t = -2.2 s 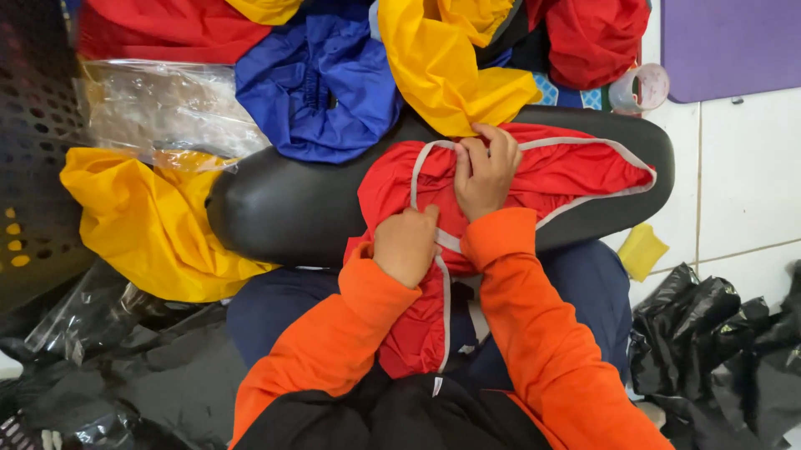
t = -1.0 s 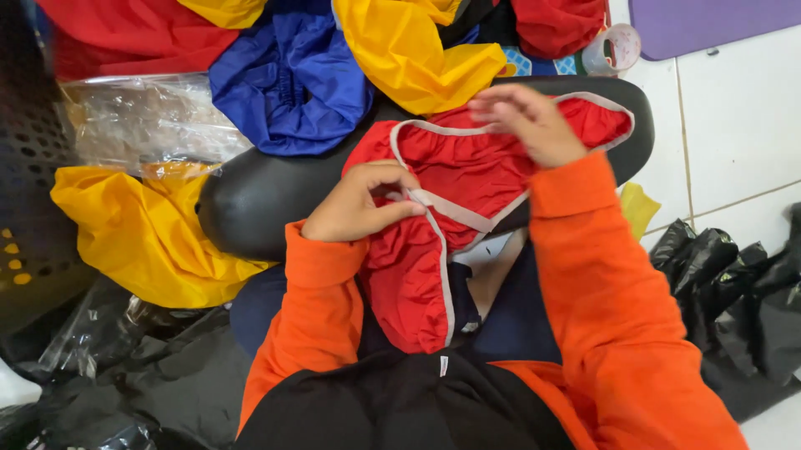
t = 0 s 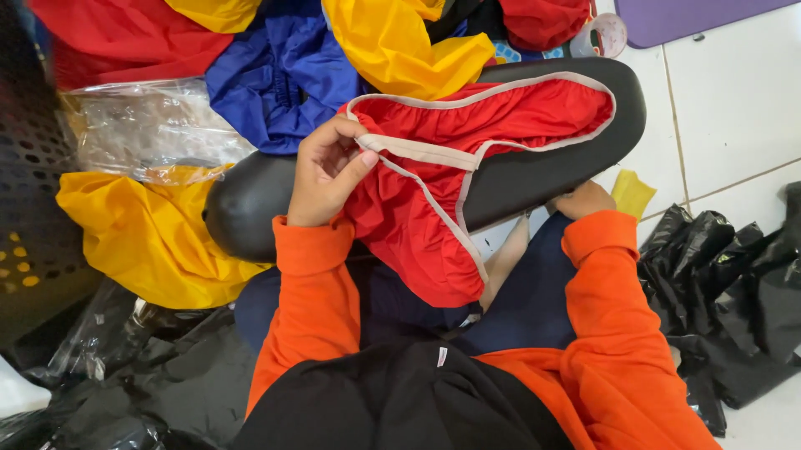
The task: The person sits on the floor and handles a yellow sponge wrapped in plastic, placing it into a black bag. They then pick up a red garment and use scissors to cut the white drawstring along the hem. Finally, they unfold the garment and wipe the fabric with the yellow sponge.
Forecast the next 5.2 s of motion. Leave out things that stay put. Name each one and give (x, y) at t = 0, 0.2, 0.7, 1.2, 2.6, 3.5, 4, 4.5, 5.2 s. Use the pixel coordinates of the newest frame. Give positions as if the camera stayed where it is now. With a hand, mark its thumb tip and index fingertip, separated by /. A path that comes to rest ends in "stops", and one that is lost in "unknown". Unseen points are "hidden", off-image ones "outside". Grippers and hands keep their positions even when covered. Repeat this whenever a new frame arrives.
red fabric garment with pale elastic trim: (432, 175) (428, 176) (433, 185) (438, 179) outside outside outside outside outside
black-handled scissors: hidden hidden (611, 203) (646, 248) outside outside outside outside outside
left hand: (377, 151)/(374, 142) (381, 159)/(380, 148) (386, 171)/(387, 154) (407, 184)/(410, 160) outside outside outside outside outside
right hand: (558, 197)/(569, 188) (555, 189)/(563, 190) (630, 204)/(627, 197) (711, 280)/(707, 280) outside outside outside outside outside

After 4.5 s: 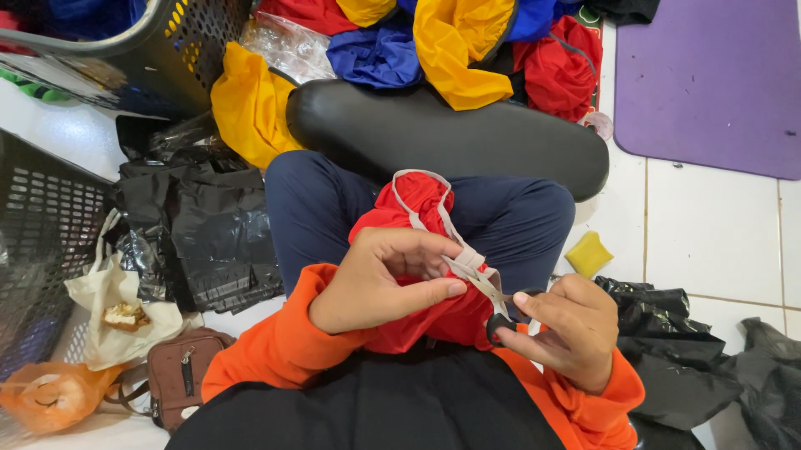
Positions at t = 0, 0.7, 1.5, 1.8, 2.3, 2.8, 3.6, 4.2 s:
red fabric garment with pale elastic trim: (425, 269) (424, 268) (424, 268) (423, 268) (426, 268) (437, 266) (446, 220) (394, 176)
black-handled scissors: (497, 300) (495, 300) (519, 307) (498, 318) (496, 310) (495, 300) (574, 237) (508, 190)
left hand: (451, 292)/(460, 263) (452, 292)/(461, 262) (451, 291)/(461, 262) (447, 287)/(457, 260) (452, 289)/(458, 257) (461, 290)/(465, 257) (455, 199)/(469, 164) (397, 146)/(412, 124)
right hand: (498, 322)/(519, 299) (496, 322)/(515, 300) (493, 324)/(529, 288) (502, 336)/(511, 300) (494, 325)/(505, 292) (491, 322)/(509, 287) (526, 251)/(572, 203) (479, 202)/(506, 165)

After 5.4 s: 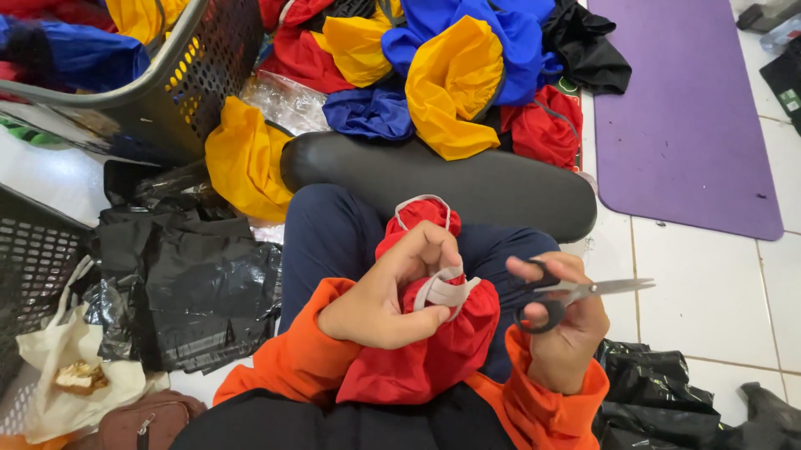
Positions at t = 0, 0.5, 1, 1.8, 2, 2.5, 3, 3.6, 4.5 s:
red fabric garment with pale elastic trim: (432, 335) (425, 349) (439, 341) (444, 323) (443, 321) (452, 311) stops
black-handled scissors: (569, 291) (534, 280) (507, 312) (548, 272) (569, 293) (516, 316) (501, 324) (491, 316) (492, 310)
left hand: (438, 314)/(452, 270) (432, 309)/(441, 253) (469, 282)/(464, 260) (460, 266)/(440, 302) (452, 264)/(457, 291) (455, 268)/(476, 267) (467, 287)/(470, 277) (462, 289)/(458, 282) (468, 295)/(460, 292)
right hand: (521, 312)/(544, 268) (499, 305)/(507, 259) (461, 315)/(493, 278) (500, 270)/(537, 241) (524, 307)/(542, 266) (482, 344)/(491, 305) (470, 345)/(493, 307) (465, 342)/(486, 311) (469, 320)/(489, 300)

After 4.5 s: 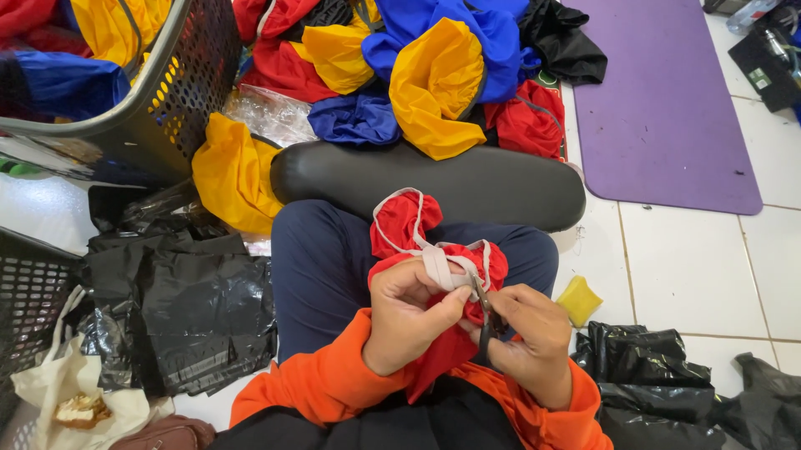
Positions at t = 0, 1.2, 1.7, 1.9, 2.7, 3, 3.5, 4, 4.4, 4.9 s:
red fabric garment with pale elastic trim: (444, 319) (442, 302) (443, 303) (444, 303) (456, 318) (453, 335) (447, 346) (470, 340) (475, 335) (498, 339)
black-handled scissors: (486, 312) (491, 307) (490, 308) (492, 309) (572, 286) (531, 287) (488, 298) (549, 334) (555, 325) (538, 316)
left hand: (461, 299)/(453, 296) (467, 292)/(464, 285) (469, 297)/(462, 295) (472, 298)/(466, 294) (449, 275)/(449, 265) (464, 283)/(468, 275) (474, 303)/(479, 293) (453, 299)/(462, 290) (408, 285)/(418, 302) (506, 355)/(491, 275)
right hand: (465, 324)/(482, 302) (479, 319)/(488, 295) (466, 333)/(488, 300) (470, 330)/(489, 300) (533, 290)/(552, 264) (492, 305)/(502, 266) (463, 332)/(460, 280) (529, 373)/(508, 311) (525, 352)/(519, 301) (501, 332)/(510, 284)

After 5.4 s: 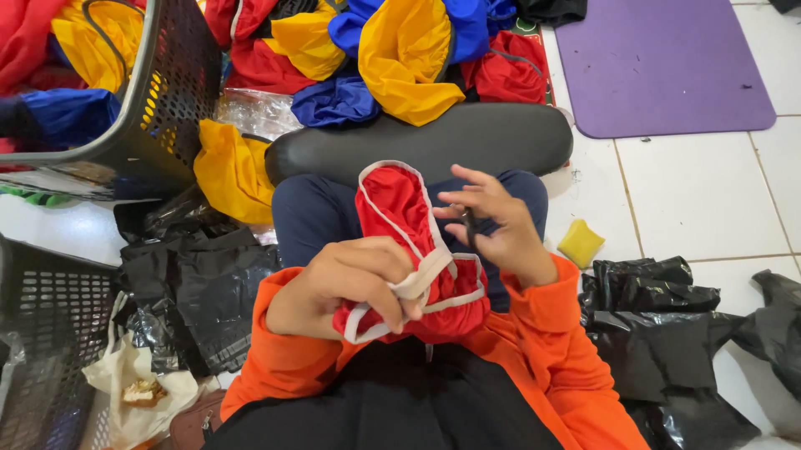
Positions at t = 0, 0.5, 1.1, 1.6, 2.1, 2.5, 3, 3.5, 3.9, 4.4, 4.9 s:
red fabric garment with pale elastic trim: (419, 256) (422, 304) (393, 230) (355, 230) (376, 240) (396, 242) (391, 240) (389, 221) (429, 225) (406, 240) (409, 233)
black-handled scissors: (469, 228) (423, 281) (540, 221) (480, 251) (510, 229) (523, 214) (502, 226) (495, 223) (647, 221) (591, 213) (492, 229)
left hand: (406, 330)/(401, 332) (373, 383)/(364, 385) (320, 236)/(319, 198) (412, 263)/(417, 256) (362, 227)/(371, 233) (308, 215)/(320, 220) (418, 257)/(392, 198) (388, 233)/(380, 232) (319, 223)/(314, 225) (280, 207)/(280, 213) (444, 248)/(444, 208)
right hand: (450, 227)/(447, 199) (439, 285)/(394, 279) (499, 240)/(514, 212) (440, 270)/(450, 242) (472, 252)/(485, 226) (501, 214)/(511, 199) (464, 252)/(475, 231) (466, 221)/(484, 203) (550, 223)/(596, 168) (535, 234)/(589, 147) (460, 238)/(496, 161)

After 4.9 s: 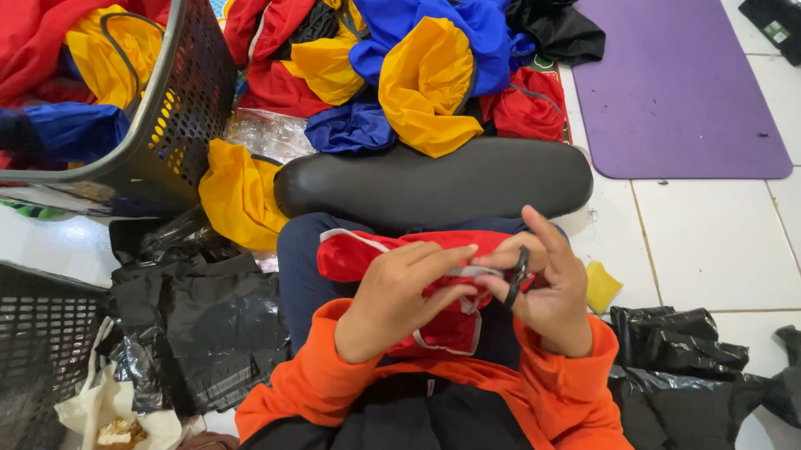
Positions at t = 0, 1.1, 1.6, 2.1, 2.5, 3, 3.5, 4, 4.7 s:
red fabric garment with pale elastic trim: (432, 275) (470, 294) (470, 291) (462, 274) (461, 271) (450, 250) (440, 254) stops
black-handled scissors: (517, 275) (682, 276) (678, 255) (577, 293) (552, 319) (530, 319) (502, 308) (502, 302) (504, 293)
left hand: (467, 293)/(470, 253) (319, 269)/(319, 265) (327, 253)/(329, 246) (460, 270)/(467, 274) (472, 260)/(482, 243) (472, 297)/(465, 264) (474, 302)/(471, 288) stops
right hand: (482, 281)/(524, 208) (633, 302)/(652, 227) (630, 280)/(645, 213) (521, 308)/(544, 253) (505, 334)/(514, 313) (502, 336)/(515, 293) (514, 320)/(509, 280) (505, 307)/(508, 274) (511, 297)/(509, 270)

